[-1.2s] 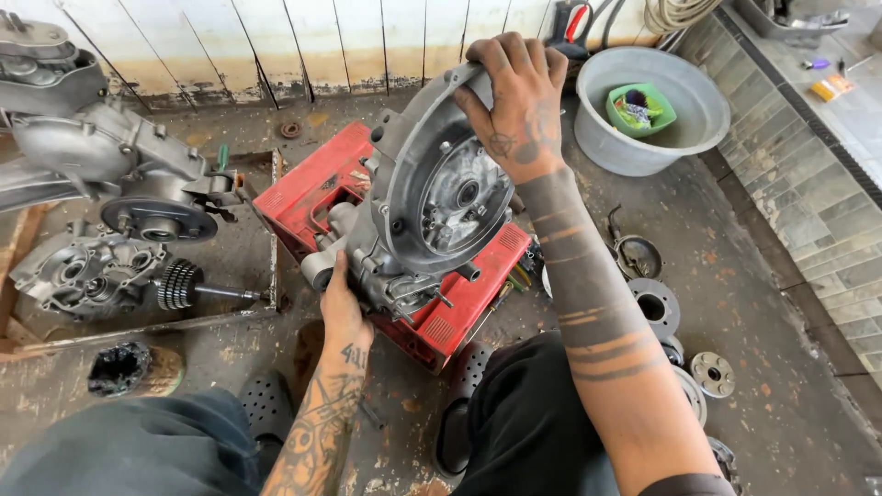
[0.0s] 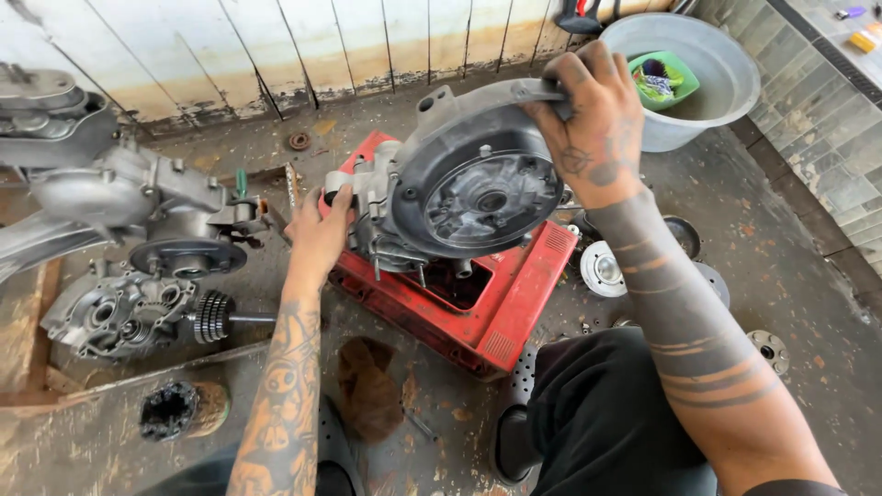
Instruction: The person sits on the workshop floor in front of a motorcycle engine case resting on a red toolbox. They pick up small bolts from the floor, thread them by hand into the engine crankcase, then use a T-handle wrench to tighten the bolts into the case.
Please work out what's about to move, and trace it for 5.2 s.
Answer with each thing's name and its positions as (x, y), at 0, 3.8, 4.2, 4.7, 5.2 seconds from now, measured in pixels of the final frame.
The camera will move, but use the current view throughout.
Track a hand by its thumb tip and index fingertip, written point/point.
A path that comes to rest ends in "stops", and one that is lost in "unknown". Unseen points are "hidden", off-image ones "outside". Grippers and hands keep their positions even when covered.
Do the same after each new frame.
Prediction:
grey engine crankcase with round flywheel housing: (455, 186) hidden (483, 147) stops
black T-handle socket wrench: hidden outside (65, 491) (544, 386) (573, 325)
left hand: (345, 193)/(327, 189) outside outside outside/(565, 455) (569, 285)/(561, 277)

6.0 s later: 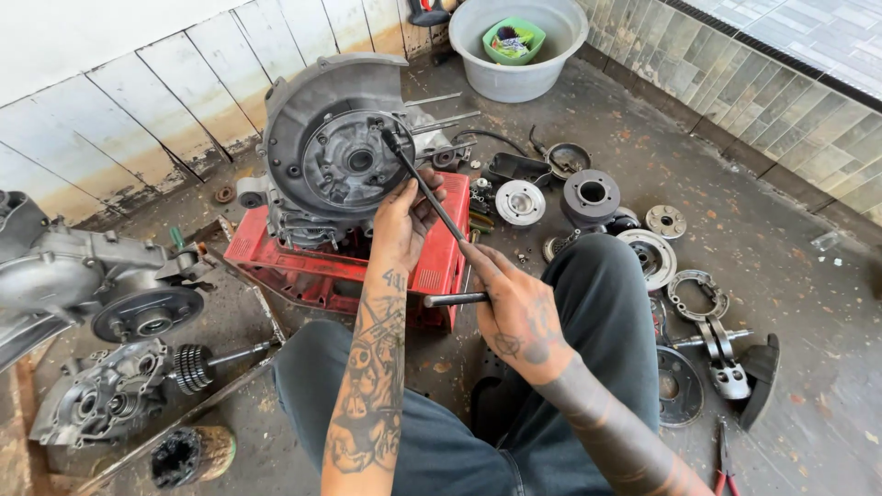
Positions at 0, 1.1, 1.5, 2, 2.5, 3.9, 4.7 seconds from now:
black T-handle socket wrench: (436, 207) (416, 187) (418, 191) (422, 191) (426, 191) (428, 190) (419, 201)
left hand: (414, 181)/(426, 174) (398, 161)/(414, 146) (398, 166)/(412, 154) (409, 179)/(420, 165) (416, 174)/(422, 168) (270, 144)/(261, 142) (276, 150)/(264, 145)
right hand: (478, 284)/(453, 242) (471, 278)/(436, 228) (474, 285)/(434, 233) (465, 252)/(446, 224) (480, 281)/(510, 222) (478, 252)/(471, 209) (471, 266)/(444, 268)

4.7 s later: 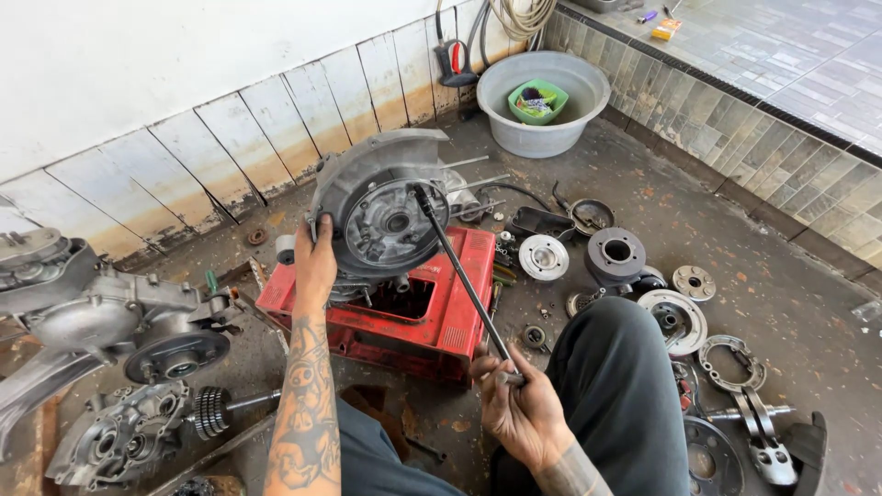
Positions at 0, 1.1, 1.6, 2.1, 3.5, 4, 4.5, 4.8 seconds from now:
grey engine crankcase with round flywheel housing: (382, 214) (381, 207) (399, 205) (397, 213) (383, 213) stops
black T-handle socket wrench: (462, 276) (457, 269) (465, 268) (465, 284) (478, 289) (479, 285) (466, 286) (466, 292)
left hand: (327, 221)/(315, 213) (452, 276)/(455, 276) (386, 170)/(374, 169) (380, 182)/(365, 168) (472, 279)/(479, 271) (479, 326)/(508, 331) (526, 362)/(504, 399) (470, 362)/(490, 381)
right hand: (511, 342)/(485, 344) (486, 360)/(499, 310) (489, 350)/(490, 309) (516, 338)/(488, 335) (439, 222)/(449, 219) (442, 203)/(437, 215) stops

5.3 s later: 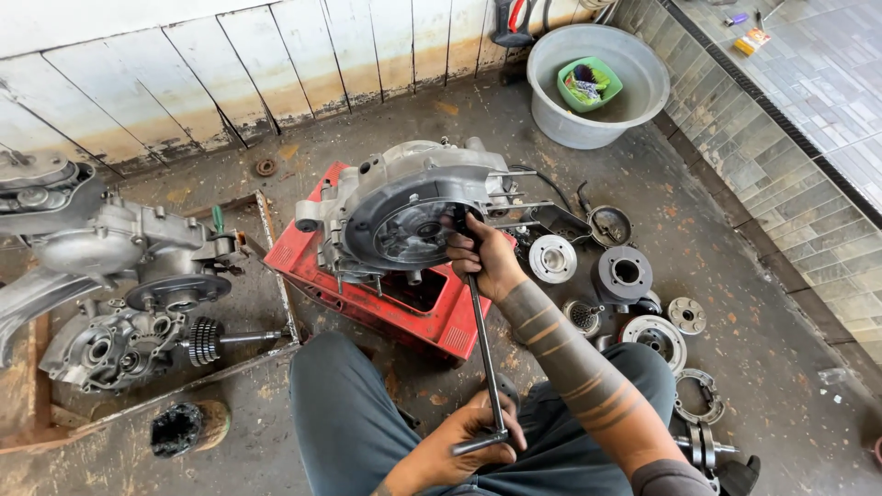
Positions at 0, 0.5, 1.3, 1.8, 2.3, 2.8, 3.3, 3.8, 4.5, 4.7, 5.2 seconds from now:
black T-handle socket wrench: (481, 325) (487, 326) (474, 309) (491, 315) (488, 321) (481, 317) (496, 326) (499, 318) stops
left hand: (519, 458)/(520, 447) (500, 437)/(479, 428) (517, 420)/(512, 411) (510, 416)/(516, 396) (394, 202)/(382, 182) (381, 203)/(378, 175) (380, 199)/(374, 159) (373, 190)/(359, 144) (377, 192)/(375, 148) (377, 193)/(370, 148) (384, 187)/(379, 142)
right hand: (470, 212)/(448, 217) (472, 213)/(460, 220) (484, 275)/(479, 251) (519, 430)/(519, 378) (535, 425)/(505, 400) (521, 468)/(524, 431) (509, 436)/(519, 379) (536, 454)/(504, 430) (520, 461)/(490, 441) (506, 476)/(537, 453) (552, 402)/(505, 375)

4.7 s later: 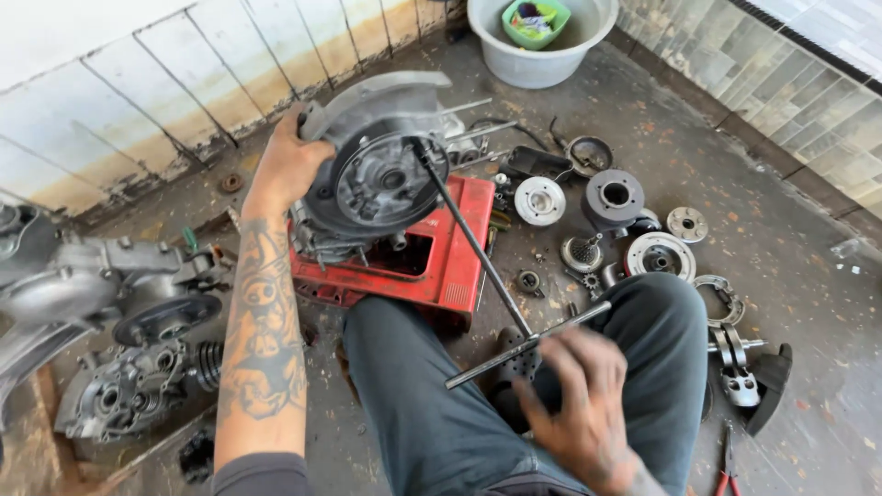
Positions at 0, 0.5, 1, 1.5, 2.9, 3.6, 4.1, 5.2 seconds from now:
grey engine crankcase with round flywheel housing: (375, 165) (376, 155) (377, 149) (373, 153) (375, 148) (376, 156) (375, 150) (383, 148)
black T-handle socket wrench: (473, 241) (471, 238) (472, 223) (471, 230) (474, 230) (464, 237) (480, 274) (414, 281)
left hand: (327, 148)/(309, 107) (332, 140)/(316, 98) (332, 136)/(317, 94) (329, 137)/(325, 102) (331, 133)/(332, 103) (336, 139)/(335, 106) (328, 131)/(316, 87) (336, 129)/(312, 89)
right hand: (516, 382)/(539, 350) (544, 301)/(493, 289) (506, 324)/(518, 261) (584, 354)/(586, 301) (529, 352)/(487, 336) (519, 317)/(498, 273) (515, 369)/(511, 323) (449, 366)/(447, 321)

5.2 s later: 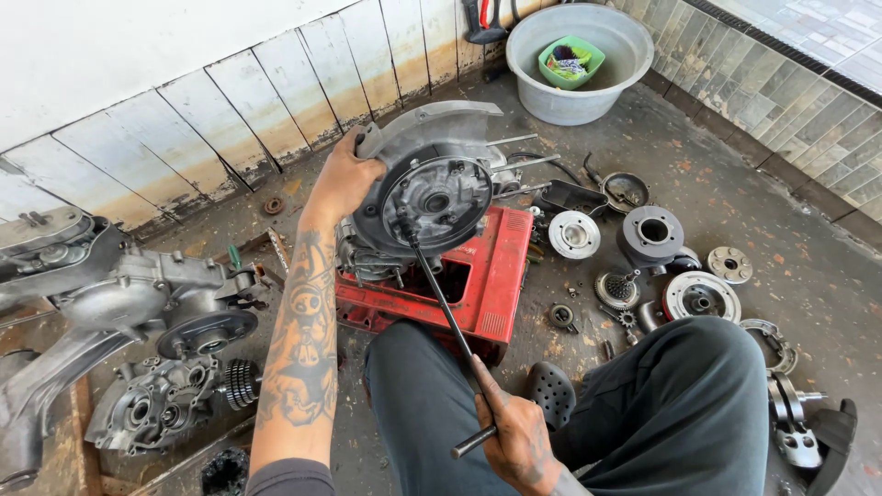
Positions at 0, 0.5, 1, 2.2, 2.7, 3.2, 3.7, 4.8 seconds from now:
black T-handle socket wrench: (446, 314) (434, 309) (431, 315) (419, 315) (421, 320) (411, 328) (415, 319) (434, 324)
left hand: (380, 168)/(360, 131) (380, 168)/(359, 132) (359, 230)/(338, 218) (434, 359)/(440, 343) (393, 466)/(402, 436) (442, 472)/(425, 416) (393, 442)/(391, 418) (400, 460)/(394, 456)
right hand: (478, 403)/(478, 357) (451, 417)/(459, 356) (477, 379)/(444, 401) (431, 440)/(445, 383) (482, 405)/(445, 397) (458, 438)/(458, 397) (477, 401)/(449, 391) (459, 427)/(408, 423)

